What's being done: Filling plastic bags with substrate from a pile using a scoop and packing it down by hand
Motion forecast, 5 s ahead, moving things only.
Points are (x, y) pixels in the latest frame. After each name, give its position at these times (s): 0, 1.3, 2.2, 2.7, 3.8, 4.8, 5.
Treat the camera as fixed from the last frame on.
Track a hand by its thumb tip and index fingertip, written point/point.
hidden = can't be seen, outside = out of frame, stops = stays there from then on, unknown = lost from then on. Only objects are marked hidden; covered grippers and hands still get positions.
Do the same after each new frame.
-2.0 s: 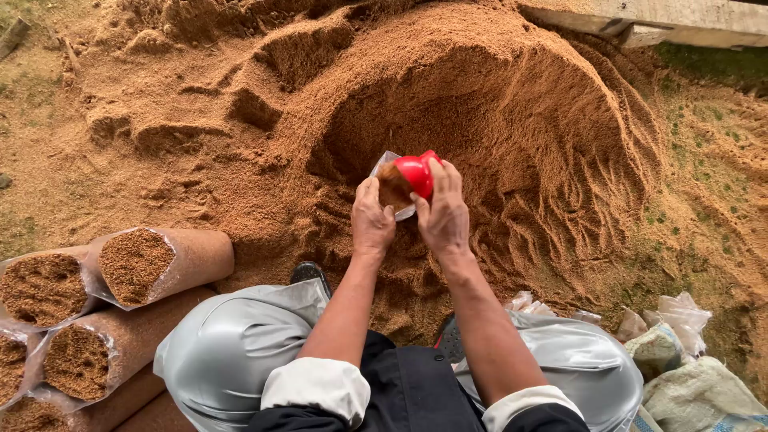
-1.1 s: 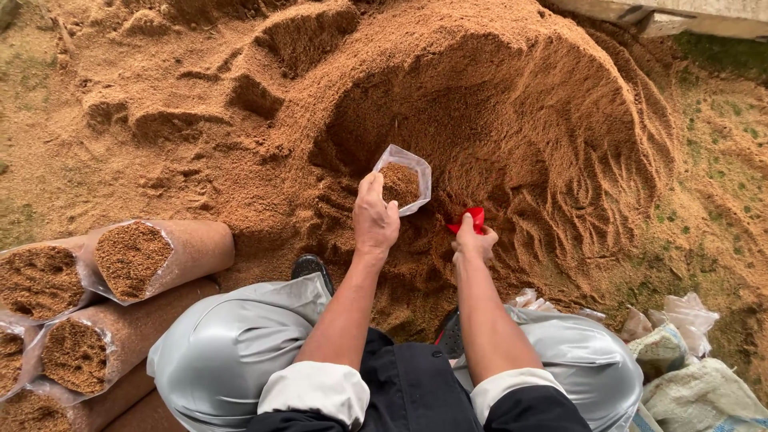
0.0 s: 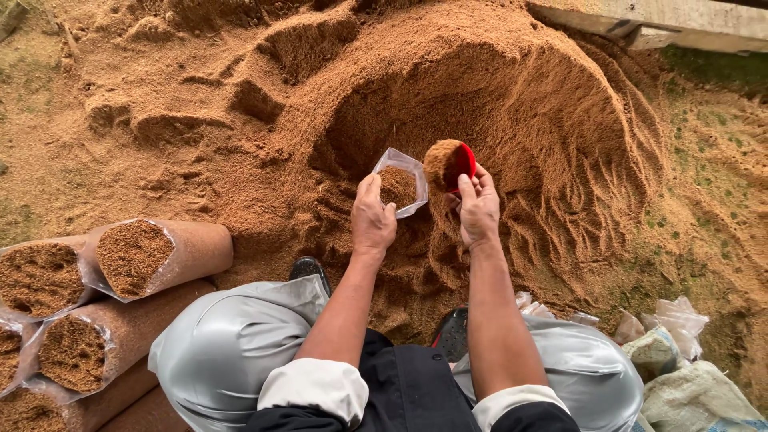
red plastic funnel scoop: (458, 167) (495, 235) stops
left hand: (391, 206)/(378, 179) (381, 197)/(382, 185) (372, 203)/(377, 178) (370, 200)/(373, 177) (375, 201)/(365, 188) (434, 196)/(432, 200) (423, 200)/(424, 200)
right hand: (463, 174)/(467, 160) (472, 194)/(496, 181) (403, 234)/(388, 185) (406, 231)/(390, 196) (386, 191)/(392, 192) (437, 192)/(436, 191) (441, 196)/(439, 195)

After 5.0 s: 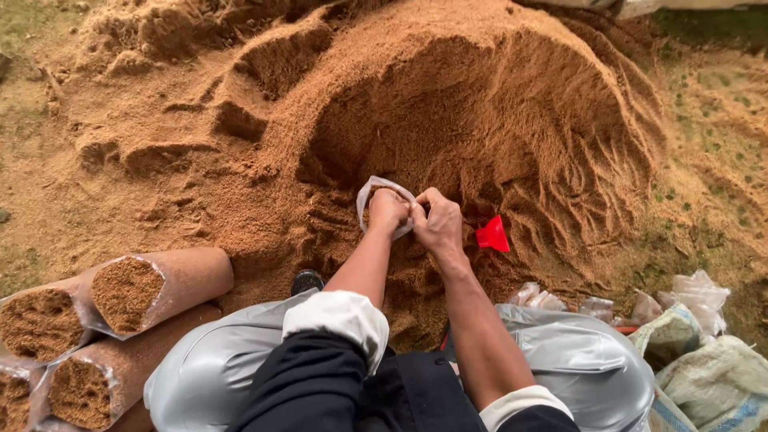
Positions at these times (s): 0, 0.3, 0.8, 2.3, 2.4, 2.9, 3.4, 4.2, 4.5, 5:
red plastic funnel scoop: (492, 235) (492, 235) (492, 235) (492, 235) (492, 235) (492, 235) (485, 236) (482, 226) (479, 226) (494, 204)
clear plastic bag of substrate: (384, 202) (383, 203) (390, 203) (377, 212) (378, 212) (368, 213) (383, 206) stops
left hand: (408, 211)/(410, 210) (401, 207)/(404, 208) (400, 206)/(397, 205) (348, 240)/(340, 228) (352, 239)/(342, 228) (347, 232)/(338, 223) (406, 242)/(400, 220) (401, 227)/(392, 200) (361, 222)/(346, 192) (369, 188)/(363, 162)
right hand: (416, 208)/(415, 207) (420, 206)/(415, 207) (420, 204)/(419, 205) (374, 215)/(376, 212) (374, 206)/(374, 201) (383, 205)/(375, 206) (501, 221)/(518, 238) (494, 229)/(499, 228) (486, 228)/(517, 236) (495, 204)/(512, 209)

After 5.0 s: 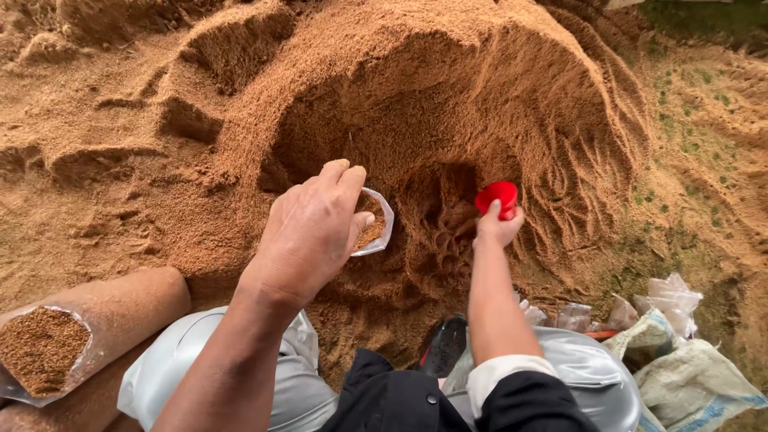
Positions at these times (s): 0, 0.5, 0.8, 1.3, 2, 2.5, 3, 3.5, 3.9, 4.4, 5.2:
red plastic funnel scoop: (497, 199) (484, 158) (492, 158) (476, 190) (420, 211) (388, 203) (487, 198) (542, 194) (548, 194) (543, 197) (463, 218)
clear plastic bag of substrate: (371, 222) (371, 222) (371, 222) (374, 217) (377, 205) (375, 230) (378, 207) (375, 211) (376, 212) (377, 213) (384, 215)
left hand: (366, 214)/(356, 180) (360, 197)/(349, 179) (348, 204)/(343, 191) (360, 207)/(366, 204) (352, 218)/(358, 203) (338, 205)/(351, 215) (380, 194)/(379, 201) (377, 211)/(381, 214) (388, 212)/(393, 220) (381, 217)/(394, 227) (379, 209)/(386, 214)
right hand: (498, 199)/(515, 204) (473, 159)/(488, 152) (486, 162)/(491, 153) (478, 181)/(472, 175) (408, 214)/(436, 187) (403, 206)/(401, 172) (461, 215)/(508, 150) (503, 212)/(557, 153) (509, 210)/(561, 153) (509, 216)/(552, 157) (467, 228)/(476, 202)

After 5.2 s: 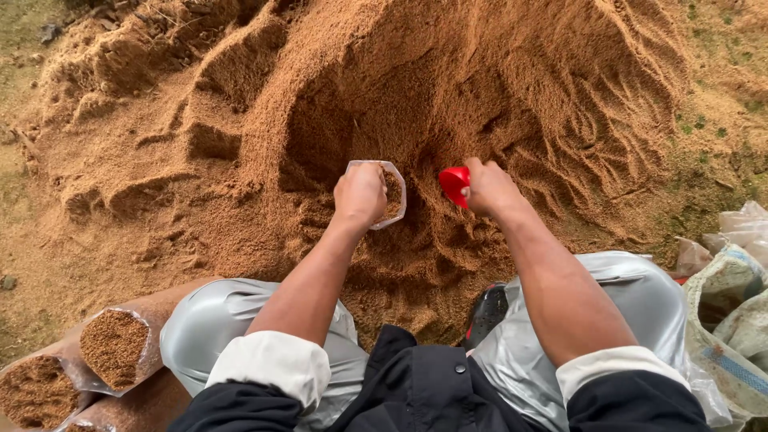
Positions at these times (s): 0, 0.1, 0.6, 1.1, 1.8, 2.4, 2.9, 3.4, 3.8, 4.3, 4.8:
red plastic funnel scoop: (456, 185) (461, 200) (497, 198) stops
left hand: (375, 190)/(382, 193) (365, 177)/(373, 181) (353, 178)/(371, 175) (358, 188)/(372, 181) (354, 194)/(374, 176) (349, 193)/(342, 173) (351, 205)/(343, 181) (349, 204)/(341, 179) (349, 203)/(345, 185) (391, 192)/(398, 196) (401, 197)/(404, 198)
right hand: (464, 195)/(470, 170) (474, 204)/(476, 189) (408, 191)/(404, 175) (384, 239)/(369, 193) (392, 222)/(377, 181) (400, 240)/(369, 193) (385, 224)/(364, 211) (385, 217)/(360, 194) (393, 236)/(379, 195) (403, 182)/(418, 178) (412, 181)/(413, 188)

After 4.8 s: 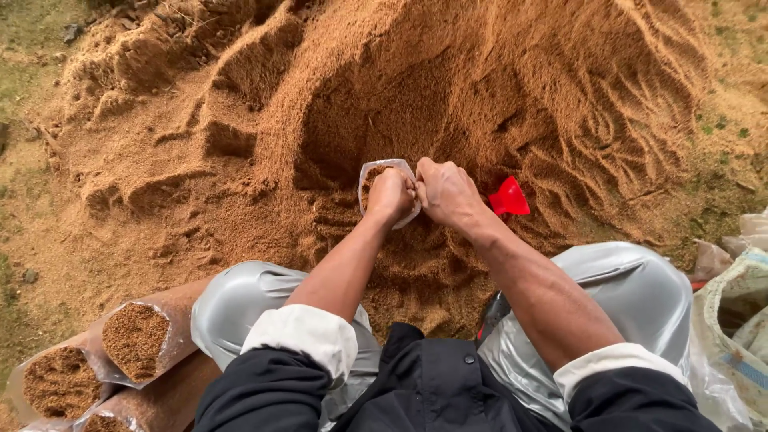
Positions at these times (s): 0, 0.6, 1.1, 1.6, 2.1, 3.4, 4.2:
clear plastic bag of substrate: (389, 191) (389, 186) (390, 193) (391, 190) (394, 186) (386, 203) (350, 193)
left hand: (411, 197)/(414, 197) (402, 205)/(401, 208) (404, 191)/(411, 197) (379, 175)/(368, 176) (362, 210)/(360, 212) (383, 202)/(370, 199) (364, 185)/(348, 185)
right hand: (421, 180)/(423, 187) (421, 181)/(424, 184) (420, 187)/(424, 188) (420, 192)/(416, 190) (402, 224)/(378, 218) (492, 152)/(500, 154) (467, 148)/(474, 138)

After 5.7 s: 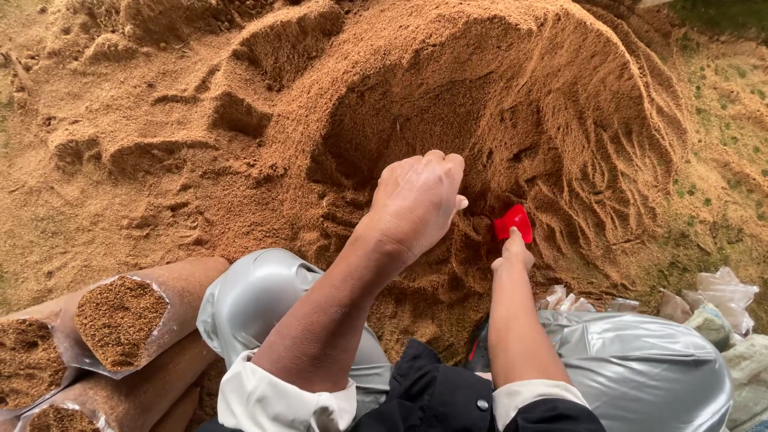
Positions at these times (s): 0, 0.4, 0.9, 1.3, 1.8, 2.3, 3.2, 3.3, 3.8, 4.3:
red plastic funnel scoop: (514, 224) (507, 217) (526, 191) (506, 152) (494, 156) (461, 175) (500, 163) (505, 165) (532, 162) (508, 200)
clear plastic bag of substrate: (432, 203) (432, 203) (432, 203) (432, 203) (432, 203) (407, 215) (410, 210) (418, 210) (424, 194) (437, 201)
left hand: (457, 199)/(448, 189) (451, 196)/(441, 184) (429, 192)/(414, 180) (425, 190)/(410, 179) (405, 189)/(404, 185) (384, 191)/(401, 186) (412, 187)/(409, 194) (412, 187)/(413, 192) (412, 194)/(411, 199) (402, 181)/(407, 189)
right hand: (514, 220)/(519, 244) (526, 206)/(522, 223) (515, 191)/(542, 198) (491, 158)/(510, 154) (501, 159)/(500, 154) (459, 184)/(471, 169) (483, 184)/(518, 142) (486, 189)/(521, 145) (513, 176)/(550, 141) (500, 206)/(522, 192)

